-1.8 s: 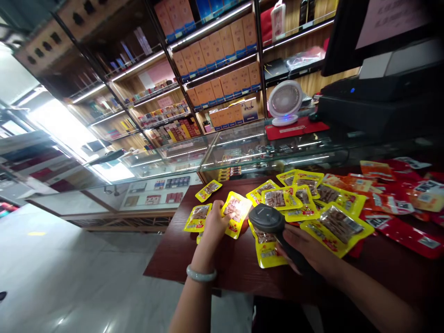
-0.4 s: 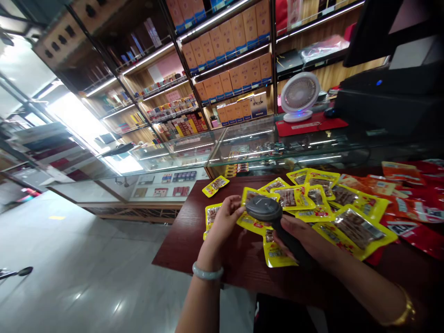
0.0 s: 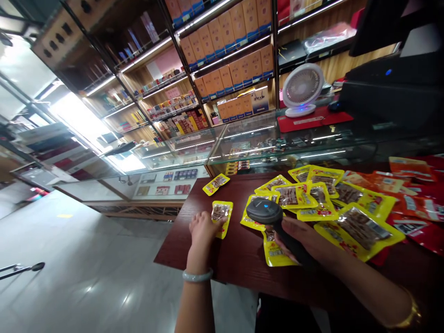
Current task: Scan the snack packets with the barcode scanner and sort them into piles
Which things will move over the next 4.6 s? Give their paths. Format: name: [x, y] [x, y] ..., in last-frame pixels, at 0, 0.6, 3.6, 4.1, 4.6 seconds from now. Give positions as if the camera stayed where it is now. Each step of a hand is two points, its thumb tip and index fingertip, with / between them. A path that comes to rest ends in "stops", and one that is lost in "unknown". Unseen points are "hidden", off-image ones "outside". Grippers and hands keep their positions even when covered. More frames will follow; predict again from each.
black barcode scanner: [273, 221] [276, 217] [320, 234] [316, 238] [317, 237]
yellow snack packet: [253, 213] [242, 204] [249, 191] stops
left hand: [224, 218]/[210, 218] [246, 212]/[237, 207] [239, 211]/[224, 200] [253, 215]/[248, 209] unknown
right hand: [279, 220]/[277, 234] [285, 218]/[280, 232] [334, 241]/[320, 250] [329, 245]/[311, 243] [330, 246]/[312, 246]

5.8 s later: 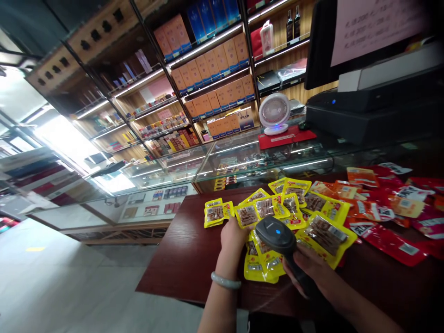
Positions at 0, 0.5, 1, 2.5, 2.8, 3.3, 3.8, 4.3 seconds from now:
black barcode scanner: [284, 246] [291, 243] [291, 244] [288, 255] [288, 256] [291, 251] [289, 253] [289, 254]
yellow snack packet: [246, 217] hidden hidden [201, 235] stops
yellow snack packet: hidden hidden [254, 237] [254, 237] [240, 222] [239, 228] [223, 224] [209, 220]
large yellow snack packet: [268, 253] [268, 253] [268, 253] [251, 251] [269, 273] [269, 273] [269, 273] [256, 259]
right hand: [292, 250]/[286, 260] [298, 249]/[290, 256] [299, 250]/[291, 259] [296, 263]/[287, 269] [297, 265]/[288, 271] [301, 261]/[292, 272] [298, 262]/[290, 272] [297, 261]/[291, 272]

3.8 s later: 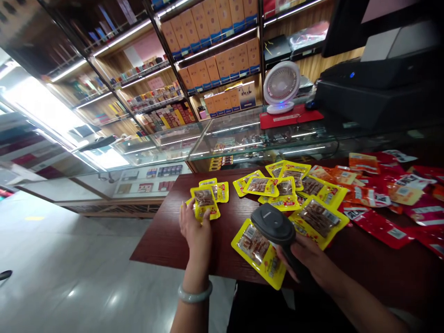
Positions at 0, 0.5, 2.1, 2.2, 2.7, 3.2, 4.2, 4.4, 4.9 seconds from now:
black barcode scanner: [281, 235] [281, 236] [283, 228] [282, 228] [284, 228] [284, 227] [288, 222] stops
yellow snack packet: [215, 204] [201, 200] [201, 200] [201, 200] [201, 200] hidden hidden hidden hidden
large yellow snack packet: [259, 253] [248, 240] [235, 205] stops
yellow snack packet: [261, 186] [261, 186] [261, 186] [264, 181] [251, 208] [214, 198] [211, 195] stops
yellow snack packet: [246, 182] [246, 182] [246, 182] [246, 182] [246, 182] [246, 182] [250, 195] [249, 201] [220, 187]
right hand: [290, 244]/[279, 251] [288, 243]/[280, 252] [294, 235]/[279, 237] [292, 235]/[280, 238] [296, 240]/[282, 240] [293, 240]/[284, 243] [293, 233]/[288, 241] [295, 234]/[288, 242] [294, 234]/[286, 238]

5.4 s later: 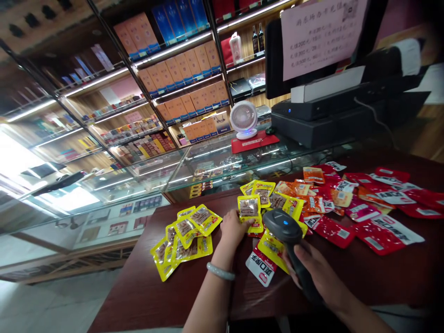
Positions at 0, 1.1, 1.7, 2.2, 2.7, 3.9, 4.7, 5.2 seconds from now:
black barcode scanner: [289, 237] [264, 242] [289, 240] [275, 245] [261, 248] [266, 248] [289, 233] [269, 243]
yellow snack packet: [250, 212] [187, 225] [187, 225] [187, 225] hidden hidden hidden hidden
yellow snack packet: hidden [218, 221] [208, 223] [208, 223] hidden hidden hidden hidden
yellow snack packet: [263, 193] [263, 193] [263, 193] [247, 201] [201, 219] stops
yellow snack packet: hidden hidden hidden hidden [249, 215] [227, 232] [214, 247] [214, 247]
yellow snack packet: hidden hidden hidden hidden [252, 193] [252, 193] [254, 191] [238, 201]
left hand: [250, 220]/[240, 215] [219, 231]/[208, 226] [258, 191]/[251, 194] [237, 200]/[236, 204] [192, 213]/[187, 212] [222, 232]/[214, 232] [250, 196]/[247, 203] [231, 207]/[230, 211]
right hand: [292, 246]/[287, 251] [272, 247]/[265, 251] [293, 247]/[284, 245] [282, 251]/[273, 251] [268, 256]/[265, 262] [273, 256]/[268, 261] [294, 237]/[291, 245] [277, 251]/[271, 256]

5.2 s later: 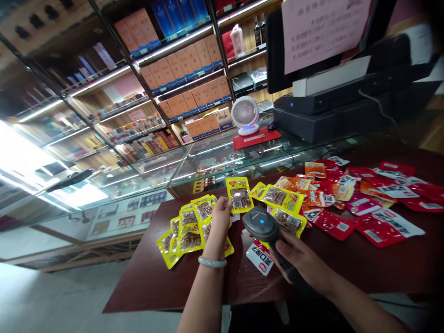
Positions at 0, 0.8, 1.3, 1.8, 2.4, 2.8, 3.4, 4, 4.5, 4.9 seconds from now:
black barcode scanner: [268, 234] [308, 252] [331, 265] [291, 258] [280, 251] [318, 245] [319, 241] [287, 235] [284, 235] [296, 236]
yellow snack packet: [239, 195] [200, 212] [200, 212] [200, 212] [200, 212] [200, 212] [200, 212] [200, 212] hidden hidden
large yellow snack packet: [286, 225] [286, 225] [285, 226] [234, 234] [202, 233] [202, 238] stops
large yellow snack packet: [281, 199] [281, 199] [281, 199] [281, 199] [281, 199] [282, 197] [278, 207] [247, 209] [206, 212] [209, 217]
yellow snack packet: [259, 191] [259, 191] [259, 191] [259, 191] [259, 191] [259, 191] [259, 191] [259, 191] [259, 191] [272, 196]
left hand: [232, 201]/[231, 205] [259, 224]/[250, 222] [266, 229]/[260, 228] [231, 234]/[225, 234] [226, 226]/[215, 213] [274, 196]/[261, 194] [270, 206]/[260, 202] [236, 208]/[229, 210] [222, 204]/[215, 203] [265, 189]/[268, 183]
right hand: [275, 241]/[269, 247] [316, 263]/[310, 269] [342, 276]/[334, 285] [296, 267]/[288, 272] [288, 262]/[281, 265] [327, 253]/[313, 250] [328, 248]/[314, 249] [292, 243]/[288, 249] [290, 242]/[283, 246] [305, 244]/[296, 249]

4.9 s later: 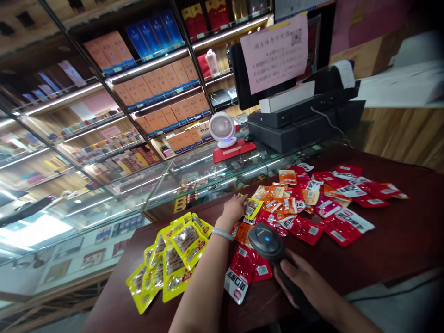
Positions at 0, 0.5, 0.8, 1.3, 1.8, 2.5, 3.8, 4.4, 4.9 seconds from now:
black barcode scanner: [273, 251] [277, 247] [273, 252] [263, 254] [280, 250] [252, 202] [255, 206] [256, 204] [255, 210]
yellow snack packet: [251, 209] [243, 223] [233, 225] [193, 231] [181, 240] stops
orange snack packet: [243, 233] [243, 233] [243, 233] [243, 233] [246, 240] [216, 204] [220, 216] hidden hidden
red and white snack packet: hidden hidden [259, 219] [259, 219] [259, 219] [259, 219] [256, 219] [225, 211] [218, 213]
left hand: [245, 202]/[247, 195] [246, 217]/[234, 216] [232, 218]/[225, 223] [193, 225]/[185, 230] [241, 235]/[228, 233] [209, 208]/[207, 205] [247, 217]/[243, 222] [213, 209]/[215, 206] [207, 212]/[205, 205]
right hand: [280, 258]/[275, 264] [282, 253]/[279, 260] [278, 259]/[277, 269] [267, 264]/[265, 270] [284, 258]/[282, 269] [255, 201]/[258, 214] [257, 205]/[264, 216] [257, 204]/[265, 215] [256, 209]/[264, 219]

